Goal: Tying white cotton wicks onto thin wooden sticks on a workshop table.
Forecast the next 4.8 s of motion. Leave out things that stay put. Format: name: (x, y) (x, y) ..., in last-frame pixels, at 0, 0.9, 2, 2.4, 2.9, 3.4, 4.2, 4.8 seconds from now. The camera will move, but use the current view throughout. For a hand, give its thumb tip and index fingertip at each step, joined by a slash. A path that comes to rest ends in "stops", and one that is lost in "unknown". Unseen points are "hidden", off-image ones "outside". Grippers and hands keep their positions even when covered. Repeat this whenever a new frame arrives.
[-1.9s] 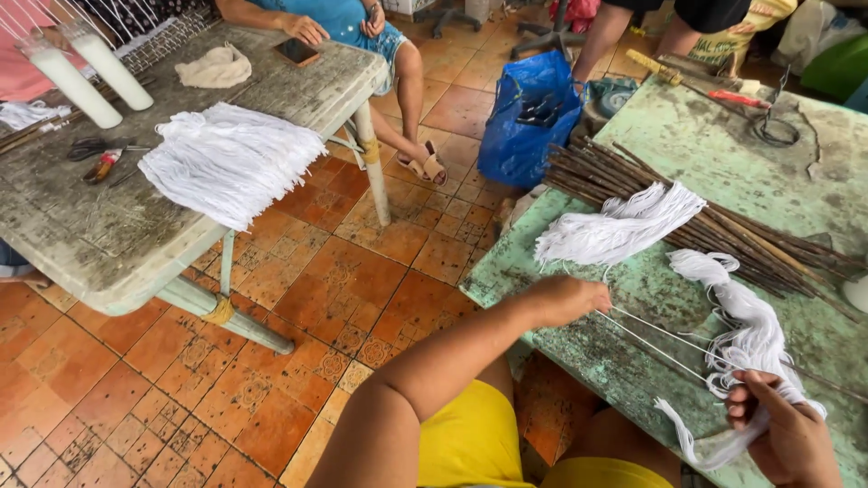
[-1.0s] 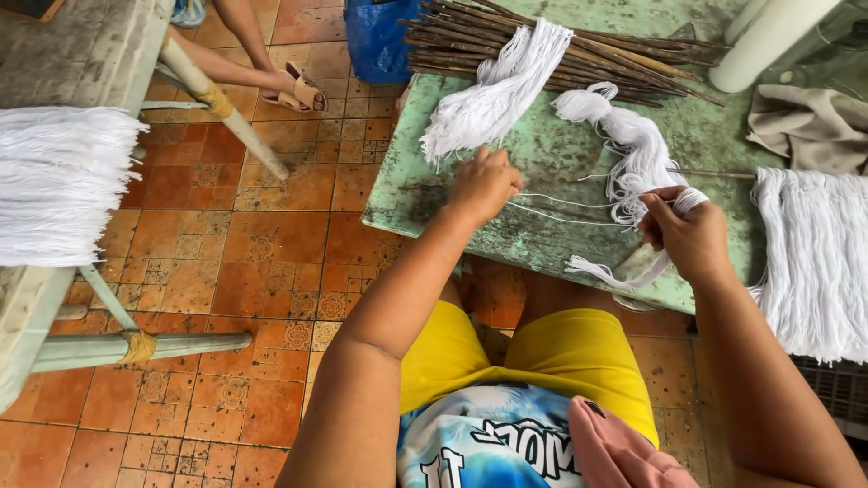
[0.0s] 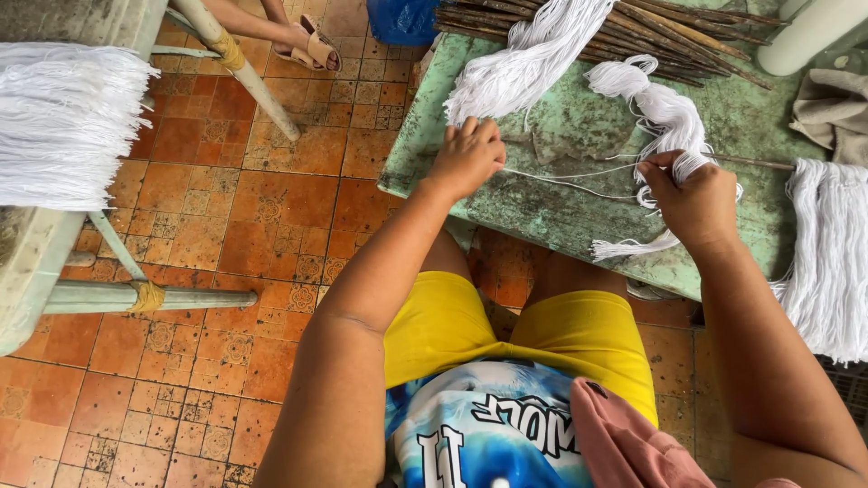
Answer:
small bunch of knotted white wicks: (685, 183) (649, 176) (586, 200) (663, 147) (649, 147) (584, 189) (863, 183) (743, 166)
loose knotted skein of white wicks: (665, 111) (665, 111) (665, 111) (665, 111) (665, 111) (665, 111) (665, 111) (665, 132)
single white wick strand: (567, 179) (569, 213) (575, 160) (599, 125) (580, 125) (571, 159) hidden hidden
left hand: (500, 172)/(496, 165) (559, 159)/(578, 141) (585, 162)/(584, 162) (580, 131)/(589, 122) (573, 138)/(568, 128) (580, 146)/(589, 132) (613, 197)/(609, 202) (593, 135)/(593, 130)
right hand: (647, 167)/(650, 165) (609, 184)/(623, 170) (591, 163)/(588, 163) (610, 124)/(610, 121) (591, 124)/(598, 124) (564, 220)/(552, 174) (795, 175)/(821, 159) (679, 147)/(680, 142)

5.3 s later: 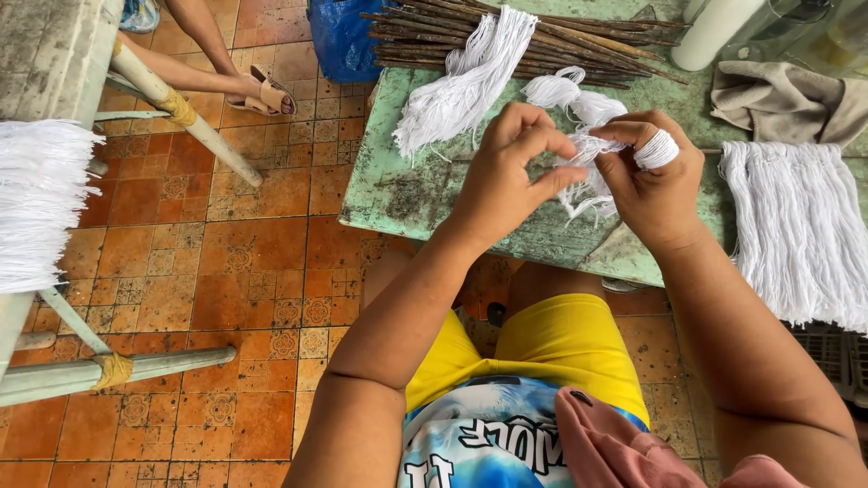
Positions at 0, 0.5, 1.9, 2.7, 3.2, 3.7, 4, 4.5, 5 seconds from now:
small bunch of knotted white wicks: (656, 150) (666, 168) (580, 150) (620, 175) (609, 154) (652, 143) (631, 129) (595, 155) (544, 232)
loose knotted skein of white wicks: (589, 136) (608, 135) (574, 136) stops
single white wick strand: hidden (317, 161) (528, 156) (518, 196) (507, 185) (524, 149) (510, 170) (541, 165) (548, 183)
left hand: (574, 167)/(564, 156) (198, 78)/(203, 90) (527, 166)/(534, 157) (461, 183)/(457, 182) (440, 194)/(433, 195) (441, 185)/(436, 166) (436, 168)/(428, 156) (540, 168)/(541, 158) (552, 195)/(553, 189)
right hand: (598, 138)/(598, 133) (639, 178)/(650, 162) (545, 156)/(545, 154) (598, 168)/(600, 176) (587, 148)/(587, 146) (642, 99)/(644, 108) (596, 136)/(620, 112) (548, 159)/(547, 154) (538, 187)/(536, 188)

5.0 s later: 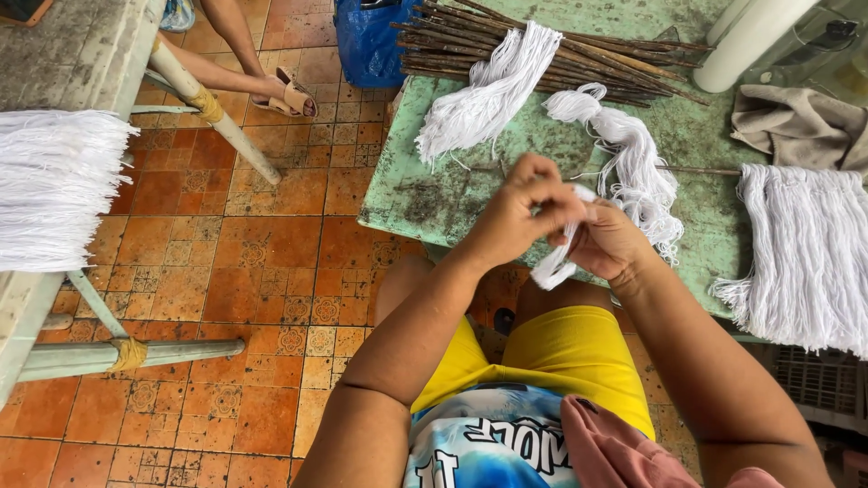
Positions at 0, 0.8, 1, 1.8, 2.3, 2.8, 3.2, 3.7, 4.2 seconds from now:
small bunch of knotted white wicks: (563, 244) (618, 192) (605, 196) (763, 192) (661, 216) (624, 198) (714, 183) (555, 220) (580, 200)
single white wick strand: hidden hidden hidden hidden hidden hidden (524, 157) (563, 174) (555, 195)
left hand: (574, 208)/(575, 203) (555, 187)/(554, 185) (558, 187)/(559, 182) (584, 243)/(581, 253) (576, 218)/(574, 221) (576, 192)/(572, 186) (366, 129)/(367, 128) (534, 162)/(532, 156) (558, 199)/(569, 169)
right hand: (560, 200)/(557, 201) (575, 181)/(576, 181) (601, 168)/(590, 185) (847, 124)/(844, 68) (625, 226)/(645, 208) (596, 203)/(606, 188) (687, 190)/(692, 177) (523, 216)/(522, 185) (548, 201)/(542, 203)

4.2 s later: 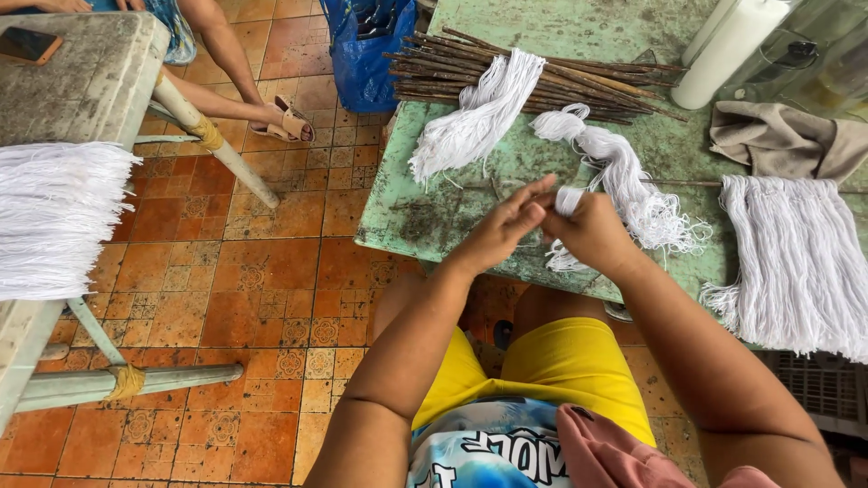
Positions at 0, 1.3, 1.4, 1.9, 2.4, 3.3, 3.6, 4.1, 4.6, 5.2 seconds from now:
small bunch of knotted white wicks: (567, 210) (617, 218) (611, 218) (649, 222) (583, 207) (579, 210) (596, 198) (590, 208) (569, 230) (673, 234)
single white wick strand: (542, 206) (521, 217) (519, 219) (547, 187) (522, 230) (537, 196) (543, 194) (541, 195) (551, 207) hidden
left hand: (546, 209)/(555, 181) (465, 202)/(461, 202) (463, 202)/(459, 203) (461, 194)/(461, 187) (519, 186)/(531, 175) (528, 193)/(527, 190) (534, 200)/(533, 200) (537, 201)/(536, 198) (540, 204)/(545, 196) (530, 239)/(527, 248)
right hand: (537, 212)/(532, 214) (589, 209)/(589, 209) (580, 209)/(581, 209) (658, 171)/(666, 177) (551, 206)/(549, 201) (544, 203)/(546, 203) (552, 188)/(557, 186) (551, 198)/(550, 199) (579, 215)/(567, 227) (681, 182)/(671, 163)

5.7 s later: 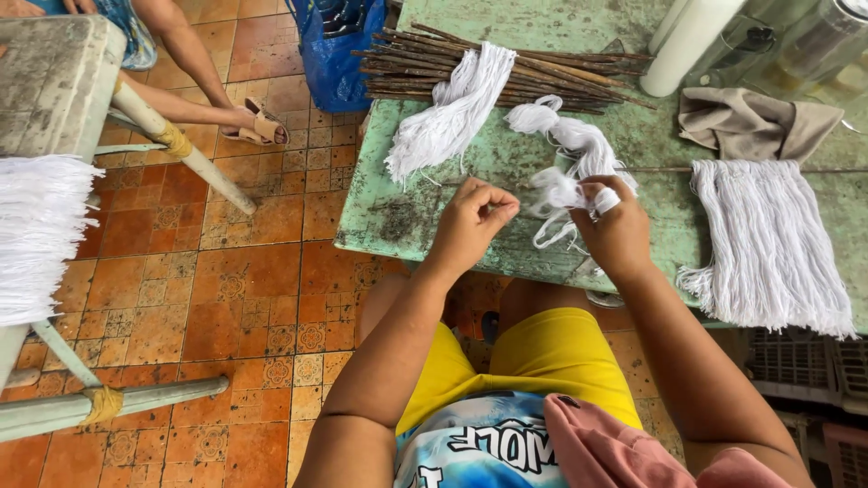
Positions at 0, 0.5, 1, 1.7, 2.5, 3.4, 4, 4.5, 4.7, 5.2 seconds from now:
small bunch of knotted white wicks: (602, 202) (572, 200) (632, 190) (578, 223) (608, 212) (633, 178) (564, 198) (543, 218) (555, 199) (562, 197)
single white wick strand: hidden hidden (256, 165) (495, 191) (509, 201) (501, 182) (517, 195) stops
left hand: (514, 207)/(511, 204) (524, 184)/(524, 184) (319, 117)/(312, 122) (423, 161)/(416, 158) (445, 189)/(443, 192) (416, 184)/(409, 176) (515, 198)/(517, 192) (504, 189)/(501, 187) (507, 193)/(504, 191) (512, 195)/(512, 193)
right hand: (575, 205)/(582, 196) (551, 199)/(552, 191) (590, 222)/(603, 169) (561, 200)/(561, 203) (593, 187)/(596, 193) (593, 178)/(599, 170) (525, 188)/(522, 190) (519, 198)/(518, 198) (519, 190)/(521, 192) (529, 184)/(530, 193)

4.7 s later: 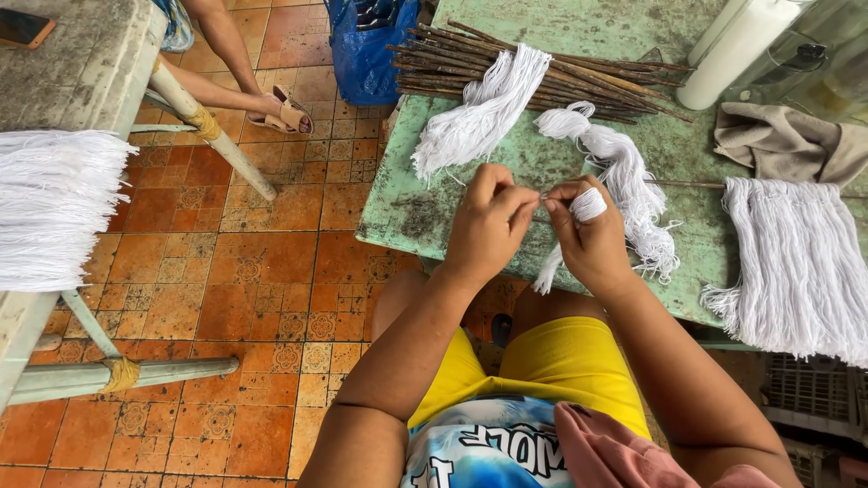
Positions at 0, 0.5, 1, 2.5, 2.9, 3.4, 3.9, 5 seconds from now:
small bunch of knotted white wicks: (583, 210) (592, 209) (569, 237) (633, 224) (669, 210) (576, 211) (594, 198) (632, 204)
single white wick strand: (542, 197) (546, 197) (558, 221) hidden hidden hidden hidden hidden
single white wick strand: hidden hidden hidden (547, 193) (333, 166) (516, 186) (546, 195) (527, 217)
left hand: (535, 200)/(533, 198) (541, 203)/(540, 201) (557, 211)/(557, 212) (521, 184)/(525, 183) (269, 116)/(270, 114) (487, 165)/(486, 164) (536, 207)/(542, 208) (472, 220)/(466, 219)
right hand: (548, 198)/(549, 200) (559, 193)/(559, 202) (515, 277)/(545, 210) (603, 213)/(601, 206) (644, 231)/(652, 193) (543, 218)/(541, 210) (567, 198)/(560, 193) (610, 194)/(609, 194)

